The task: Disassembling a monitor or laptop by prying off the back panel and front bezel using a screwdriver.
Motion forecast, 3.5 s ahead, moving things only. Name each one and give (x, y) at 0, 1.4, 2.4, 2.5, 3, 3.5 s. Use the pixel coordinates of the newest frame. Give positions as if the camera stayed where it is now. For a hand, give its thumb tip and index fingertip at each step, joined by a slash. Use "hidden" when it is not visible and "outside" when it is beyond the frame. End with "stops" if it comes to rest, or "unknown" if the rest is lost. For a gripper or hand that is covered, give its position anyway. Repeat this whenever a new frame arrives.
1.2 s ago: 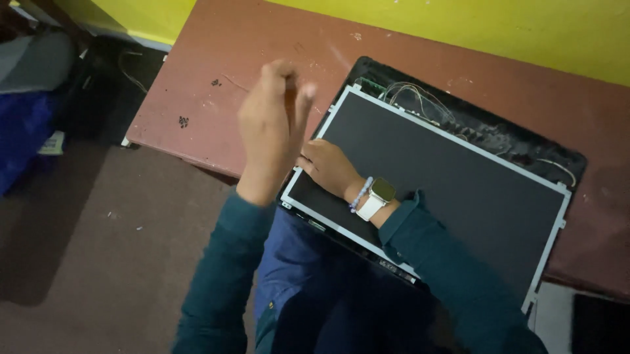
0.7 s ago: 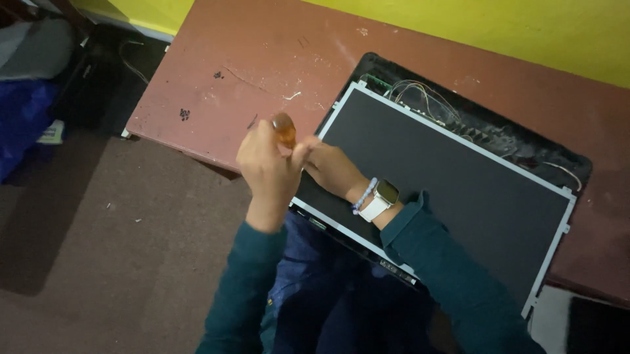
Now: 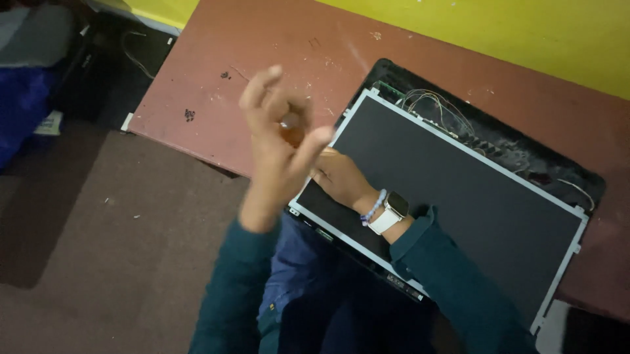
screwdriver with orange handle: (292, 135) (304, 115) (302, 130) (306, 121) (312, 130) (337, 113)
left hand: (323, 122)/(278, 98) (307, 126)/(285, 78) (315, 146)/(299, 155) (315, 147)/(301, 148) (318, 152)/(306, 148) (306, 175)/(308, 165)

